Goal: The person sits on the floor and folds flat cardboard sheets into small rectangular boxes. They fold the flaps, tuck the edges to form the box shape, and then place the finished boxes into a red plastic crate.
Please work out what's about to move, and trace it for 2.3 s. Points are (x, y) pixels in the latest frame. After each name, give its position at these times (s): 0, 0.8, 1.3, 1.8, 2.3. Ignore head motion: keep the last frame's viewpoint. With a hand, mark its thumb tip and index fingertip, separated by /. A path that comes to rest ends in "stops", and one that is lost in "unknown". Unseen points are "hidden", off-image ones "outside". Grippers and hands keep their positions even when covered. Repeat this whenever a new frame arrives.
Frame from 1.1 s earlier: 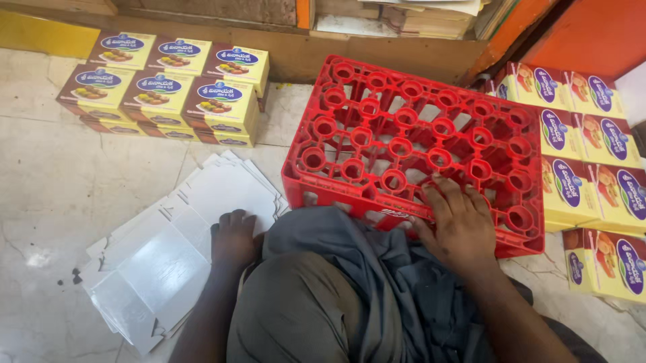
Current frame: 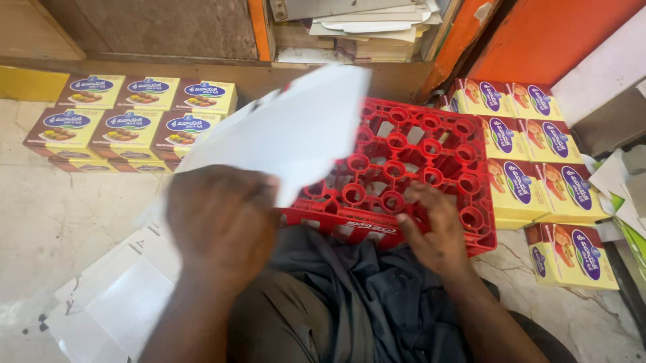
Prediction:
flat white die-cut cardboard sheet: (271, 139) (403, 151) (401, 145) (391, 137) (399, 141)
left hand: (273, 192)/(268, 200) (385, 240)/(371, 228) (381, 213)/(368, 211) (379, 215)/(383, 204) (382, 210)/(375, 209)
right hand: (401, 216)/(413, 192) (427, 246)/(434, 218) (419, 216)/(431, 213) (413, 216)/(406, 202) (413, 208)/(421, 206)

